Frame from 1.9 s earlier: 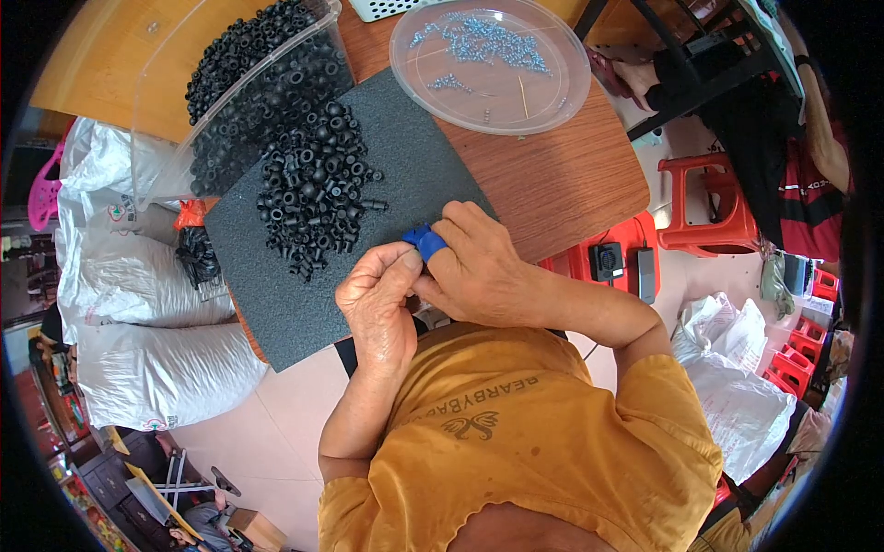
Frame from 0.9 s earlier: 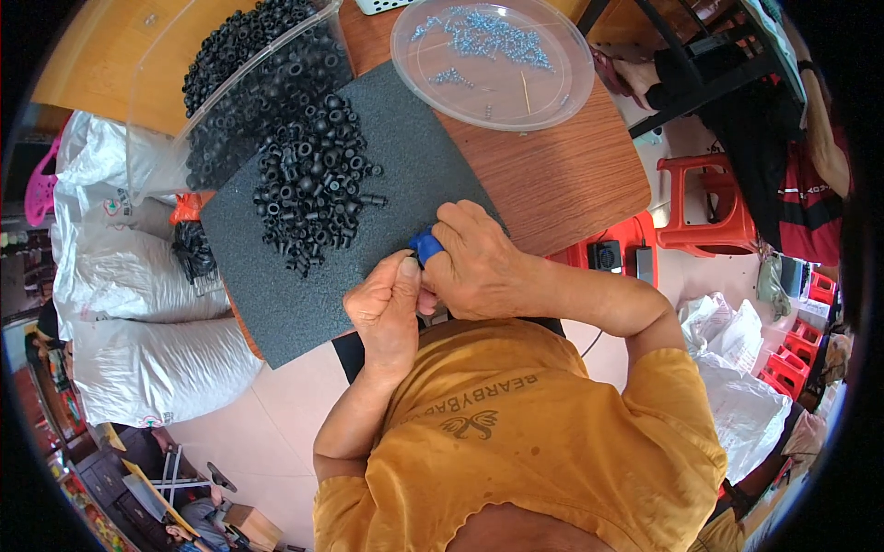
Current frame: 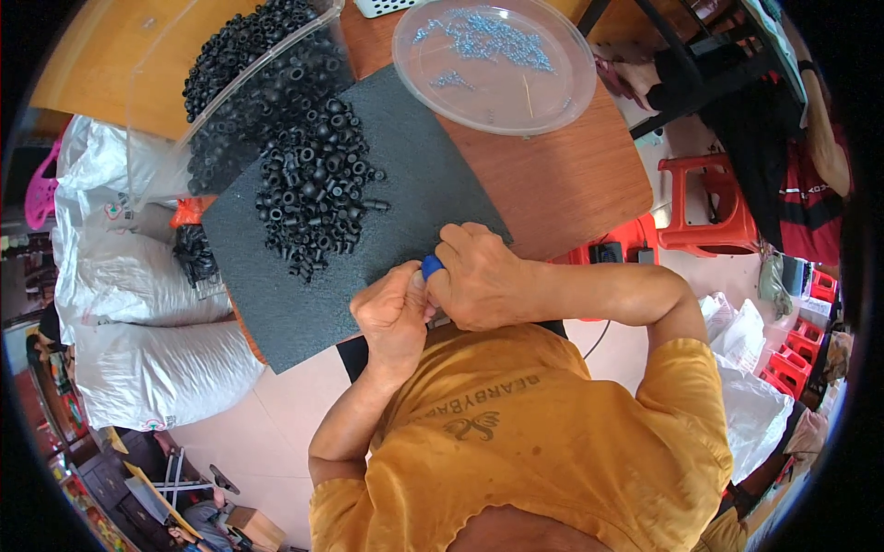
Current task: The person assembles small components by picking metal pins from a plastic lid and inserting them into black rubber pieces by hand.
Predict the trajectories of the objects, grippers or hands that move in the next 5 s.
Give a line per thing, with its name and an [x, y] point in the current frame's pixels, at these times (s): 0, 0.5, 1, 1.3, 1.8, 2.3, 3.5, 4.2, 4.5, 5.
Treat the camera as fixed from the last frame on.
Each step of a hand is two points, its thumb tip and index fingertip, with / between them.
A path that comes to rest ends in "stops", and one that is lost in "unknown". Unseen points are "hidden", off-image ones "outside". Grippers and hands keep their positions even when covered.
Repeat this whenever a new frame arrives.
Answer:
black rubber socket piece: hidden hidden hidden hidden hidden hidden [412, 265] [407, 285] [396, 281] [381, 272]
small metal pin: hidden hidden hidden hidden hidden hidden hidden hidden [397, 278] [381, 269]
left hand: [424, 270]/[429, 268] [399, 263]/[393, 256] [353, 227]/[352, 205] [359, 231]/[365, 204] [362, 222]/[366, 204] [385, 250]/[389, 231] [407, 272]/[405, 233] [420, 290]/[402, 271] [400, 287]/[393, 270] [377, 275]/[383, 260]
right hand: [447, 297]/[461, 285] [441, 227]/[475, 221] outside outside [477, 75]/[484, 73] [479, 87]/[490, 80] [428, 262]/[423, 244] [417, 273]/[415, 260] [411, 254]/[419, 247] [399, 218]/[396, 202]

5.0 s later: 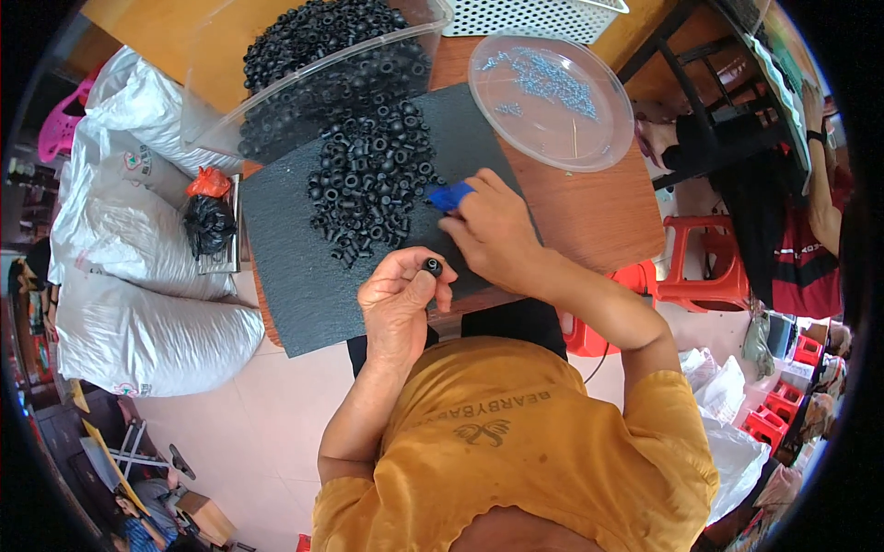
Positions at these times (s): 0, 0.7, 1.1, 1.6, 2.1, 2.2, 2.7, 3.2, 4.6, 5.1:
black rubber socket piece: [432, 268] [439, 255] [437, 264] [448, 276] [456, 276] [456, 276] [462, 277] [464, 276] stops
left hand: [429, 269]/[435, 258] [441, 260]/[440, 246] [444, 274]/[434, 255] [444, 280]/[443, 262] [455, 282]/[454, 265] [457, 283]/[456, 268] [459, 284]/[458, 267] [462, 281]/[460, 266] [463, 275]/[462, 261] [467, 274]/[466, 258]
right hand: [451, 223]/[454, 207] [463, 274]/[471, 260] [461, 277]/[468, 269] [478, 272]/[478, 256] [481, 271]/[479, 257] [479, 274]/[478, 259] [480, 274]/[483, 261] [484, 273]/[487, 262] [486, 268]/[496, 258] [485, 271]/[495, 253]

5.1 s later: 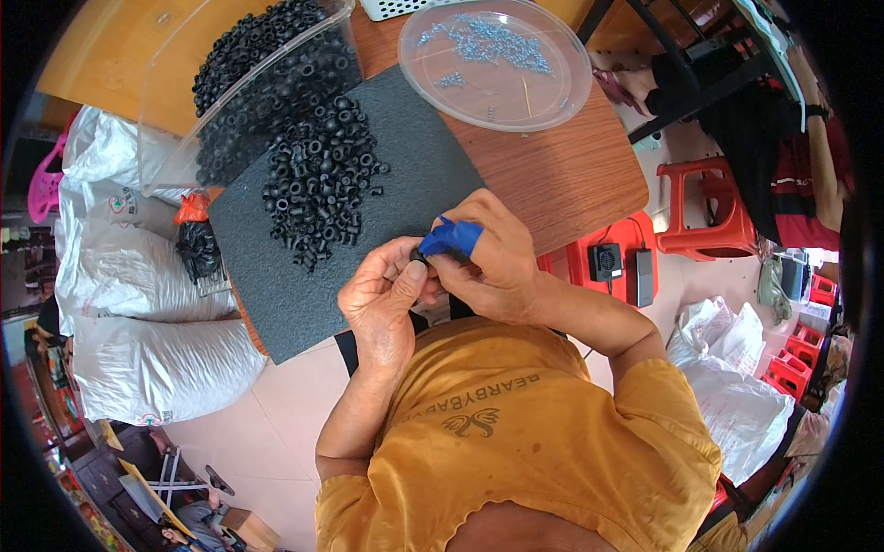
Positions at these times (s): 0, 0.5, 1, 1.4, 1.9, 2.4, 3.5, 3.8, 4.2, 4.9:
left hand: [420, 260]/[419, 243] [424, 259]/[426, 251] [415, 254]/[417, 249] [415, 245]/[426, 245] [411, 249]/[427, 241] [418, 244]/[436, 243] [408, 247]/[424, 240] [405, 248]/[422, 239] [410, 248]/[423, 238] [402, 247]/[405, 232]
right hand: [438, 254]/[440, 235] [446, 260]/[447, 247] [430, 282]/[432, 239] [433, 270]/[460, 263] [444, 275]/[457, 259] [440, 276]/[455, 255] [437, 262]/[457, 253] [423, 247]/[433, 238] [428, 247]/[433, 239] [428, 246]/[423, 240]

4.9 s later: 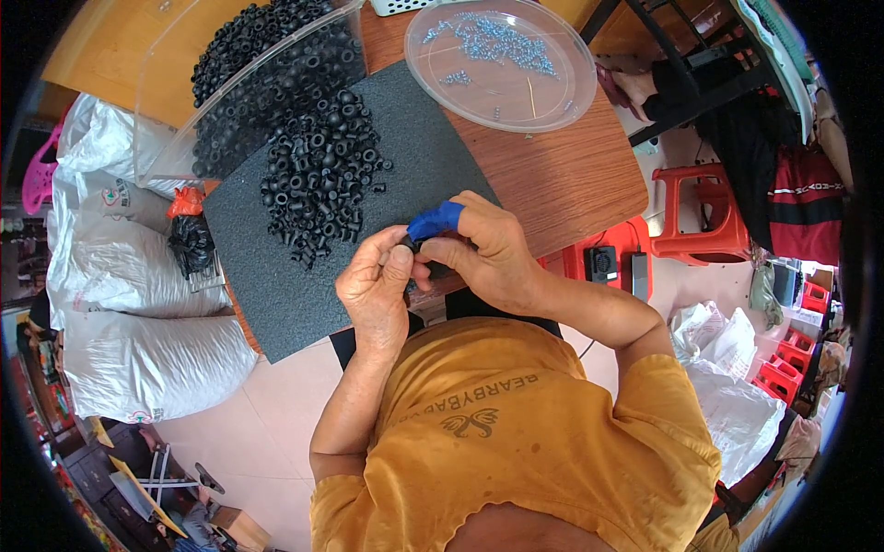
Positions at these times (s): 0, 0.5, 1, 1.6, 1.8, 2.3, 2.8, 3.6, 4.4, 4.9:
right hand: [431, 245]/[427, 238] [431, 236]/[429, 233] [431, 239]/[426, 234] [432, 240]/[426, 235] [432, 243]/[428, 235] [432, 239]/[434, 231] [429, 241]/[433, 234] [423, 250]/[428, 241] [424, 257]/[447, 249] [425, 255]/[448, 249]

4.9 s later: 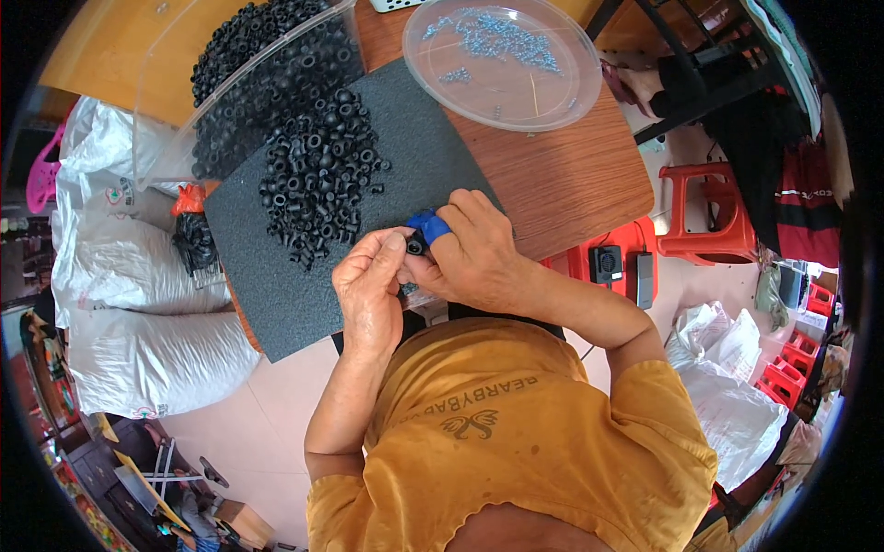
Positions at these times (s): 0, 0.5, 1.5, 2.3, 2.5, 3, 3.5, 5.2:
left hand: [394, 234]/[409, 232] [406, 245]/[418, 243] [412, 244]/[415, 230] [414, 248]/[416, 234] [414, 248]/[416, 232] [410, 244]/[413, 228] [410, 242]/[414, 226] [400, 228]/[402, 221]
right hand: [422, 257]/[445, 251] [426, 258]/[447, 251] [431, 236]/[437, 231] [432, 233]/[427, 226] [430, 236]/[427, 227] [429, 239]/[440, 232] [428, 238]/[429, 230] [414, 255]/[432, 240]

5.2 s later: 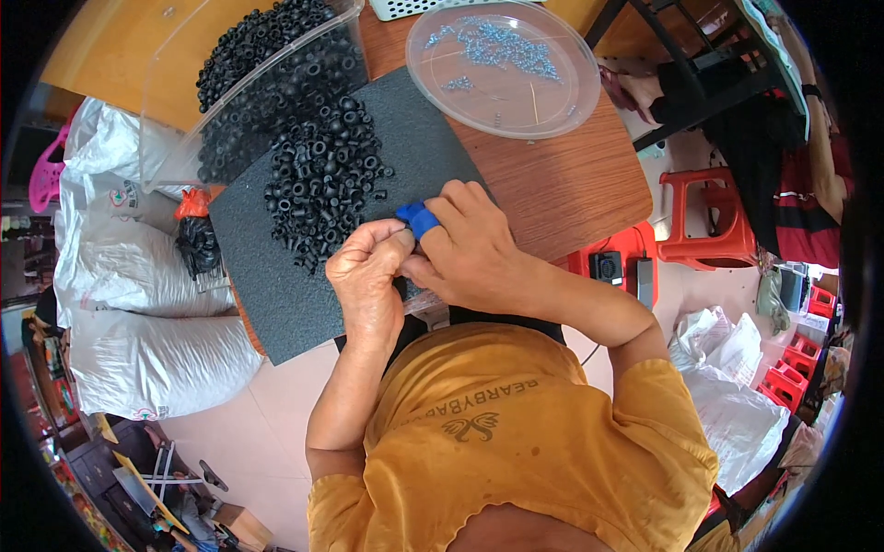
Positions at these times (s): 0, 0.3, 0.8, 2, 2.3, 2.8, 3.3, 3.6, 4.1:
left hand: [402, 233]/[404, 226] [408, 236]/[409, 227] [402, 238]/[420, 241] [344, 260]/[339, 244] [319, 224]/[307, 209] [330, 159]/[317, 151] [323, 163]/[321, 149] [328, 157]/[325, 145] [417, 243]/[426, 225]
right hand: [416, 259]/[434, 244] [418, 255]/[442, 247] [426, 257]/[451, 253] outside outside [503, 66]/[524, 69] [505, 106]/[511, 102] [497, 119]/[499, 112] [489, 115]/[496, 108]

